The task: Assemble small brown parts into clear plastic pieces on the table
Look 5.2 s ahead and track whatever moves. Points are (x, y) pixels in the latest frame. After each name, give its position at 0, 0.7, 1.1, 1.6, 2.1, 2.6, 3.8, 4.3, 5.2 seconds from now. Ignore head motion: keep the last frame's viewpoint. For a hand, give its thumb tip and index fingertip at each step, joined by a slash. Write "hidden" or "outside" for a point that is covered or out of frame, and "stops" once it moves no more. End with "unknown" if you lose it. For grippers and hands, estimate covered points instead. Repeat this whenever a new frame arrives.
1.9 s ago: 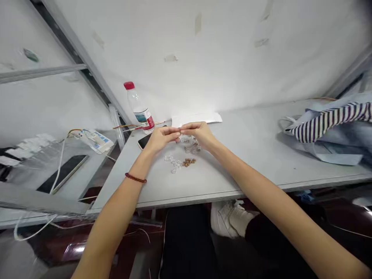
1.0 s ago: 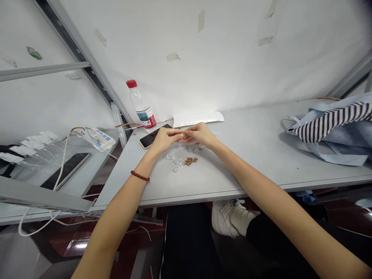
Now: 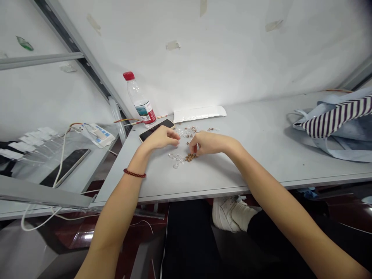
clear plastic piece: hidden (184, 137) (187, 127) (187, 127) (189, 132) (190, 133) (182, 138) hidden hidden
small brown part: hidden (189, 140) (189, 127) (189, 126) (190, 132) hidden hidden hidden hidden
left hand: (180, 144)/(181, 141) (185, 140)/(184, 136) (188, 130)/(184, 127) (188, 130)/(184, 126) (190, 132)/(187, 130) (192, 135)/(188, 132) (184, 140)/(184, 141) (170, 124)/(168, 128) (184, 131)/(181, 131)
right hand: (201, 154)/(196, 159) (194, 142)/(191, 144) (190, 126)/(190, 127) (190, 127)/(191, 126) (188, 129)/(191, 131) (187, 131)/(187, 135) (187, 143)/(184, 145) (173, 156)/(170, 158) (182, 135)/(181, 135)

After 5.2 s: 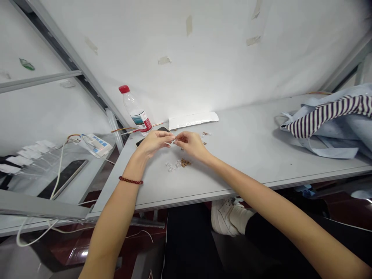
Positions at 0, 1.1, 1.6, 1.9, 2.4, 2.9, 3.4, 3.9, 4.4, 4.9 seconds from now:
left hand: (177, 137)/(175, 138) (156, 148)/(159, 146) (155, 149)/(158, 148) (156, 149)/(159, 148) (184, 143)/(181, 141) (184, 140)/(182, 138) (185, 144)/(182, 144) (178, 143)/(179, 141) (170, 166)/(175, 163) (173, 162)/(176, 163)
right hand: (176, 141)/(175, 142) (187, 142)/(181, 140) (187, 158)/(179, 163) (184, 155)/(177, 159) (183, 136)/(180, 136) (181, 134)/(182, 136) (180, 138)/(179, 144) (190, 142)/(185, 144) (187, 165)/(184, 163) (188, 164)/(184, 164)

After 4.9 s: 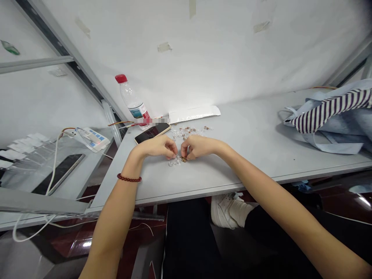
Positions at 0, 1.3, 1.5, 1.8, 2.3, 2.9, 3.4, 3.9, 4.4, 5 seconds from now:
clear plastic piece: (177, 156) (181, 143) (182, 143) (183, 141) (182, 138) (185, 137) hidden hidden hidden hidden
clear plastic piece: hidden hidden hidden hidden hidden hidden hidden (181, 147) (182, 133) (182, 135)
left hand: (174, 157)/(177, 158) (183, 146)/(184, 147) (183, 146)/(184, 146) (183, 145)/(184, 144) (183, 139)/(182, 137) (184, 140)/(185, 135) (181, 165)/(183, 157) (179, 152)/(181, 154) (183, 135)/(182, 132) (184, 134)/(179, 133)
right hand: (190, 159)/(185, 159) (183, 144)/(182, 140) (182, 142)/(183, 139) (182, 142)/(184, 140) (178, 138)/(183, 140) (190, 148)/(189, 147) (192, 152)/(186, 157) (187, 144)/(184, 148) (186, 136)/(184, 138) (187, 136)/(186, 138)

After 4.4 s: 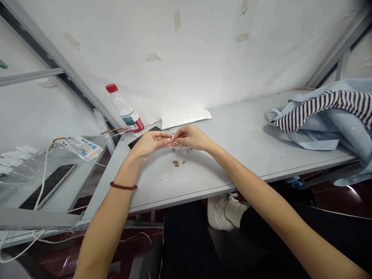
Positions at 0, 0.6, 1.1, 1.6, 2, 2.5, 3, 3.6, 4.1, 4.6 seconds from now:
clear plastic piece: (173, 139) (173, 140) (175, 139) (175, 147) hidden hidden hidden hidden hidden hidden
clear plastic piece: (163, 177) (163, 177) (163, 177) (163, 177) (164, 178) (169, 174) (172, 165) (175, 158) (176, 155) (179, 145)
left hand: (174, 141)/(173, 138) (175, 139)/(170, 139) (176, 138)/(170, 136) (173, 142)/(171, 141) (167, 173)/(161, 172) (171, 176)/(169, 175) (174, 167)/(174, 166) (177, 161)/(175, 161) (180, 162)/(179, 162) (183, 150)/(183, 149)
right hand: (177, 141)/(175, 143) (178, 141)/(177, 143) (175, 139)/(180, 140) (179, 150)/(178, 150) (187, 163)/(181, 160) (187, 163)/(182, 163) (180, 161)/(179, 163) (178, 155)/(177, 156) (175, 157)/(178, 154) (176, 146)/(182, 150)

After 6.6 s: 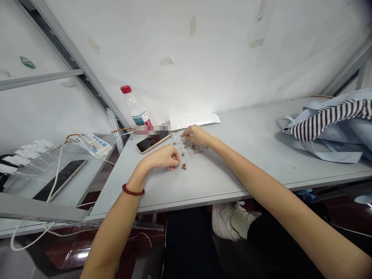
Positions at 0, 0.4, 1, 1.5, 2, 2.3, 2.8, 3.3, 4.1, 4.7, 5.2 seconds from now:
clear plastic piece: hidden hidden hidden hidden hidden (181, 140) (180, 141) (181, 139) (181, 141) (188, 137) hidden
left hand: (179, 165)/(178, 166) (179, 165)/(179, 165) (178, 159)/(178, 159) (177, 146)/(176, 144) (178, 147)/(177, 145) (178, 147)/(177, 145) (182, 145)/(180, 144) (181, 141)/(180, 141) (183, 143)/(180, 144) (185, 165)/(184, 164) (185, 171)/(185, 170)
right hand: (188, 138)/(183, 138) (187, 139)/(179, 135) (188, 136)/(182, 137) (188, 143)/(183, 143) (188, 145)/(182, 143) (187, 142)/(181, 143) (179, 137)/(180, 142) (180, 135)/(179, 143) (180, 138)/(185, 146) (188, 136)/(195, 141) (188, 140)/(193, 143)

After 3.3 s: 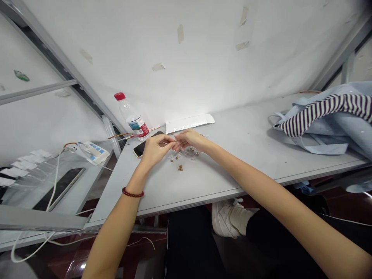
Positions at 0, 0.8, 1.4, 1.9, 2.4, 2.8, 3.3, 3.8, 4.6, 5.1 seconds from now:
clear plastic piece: (176, 141) (176, 143) (183, 138) hidden hidden hidden hidden hidden hidden hidden
left hand: (175, 143)/(175, 143) (178, 145)/(175, 146) (181, 166)/(180, 166) (181, 172)/(181, 171) (182, 170)/(180, 168) (179, 166)/(180, 165) (177, 156)/(174, 156) (174, 140)/(172, 140) (176, 142)/(174, 140) (176, 140)/(177, 138)
right hand: (174, 137)/(174, 145) (174, 140)/(180, 148) (183, 138)/(190, 142) (183, 141)/(188, 144) (180, 137)/(181, 139) (174, 140)/(169, 141) (179, 142)/(178, 146) (179, 140)/(176, 139) (176, 141)/(174, 142) (174, 141)/(174, 143)

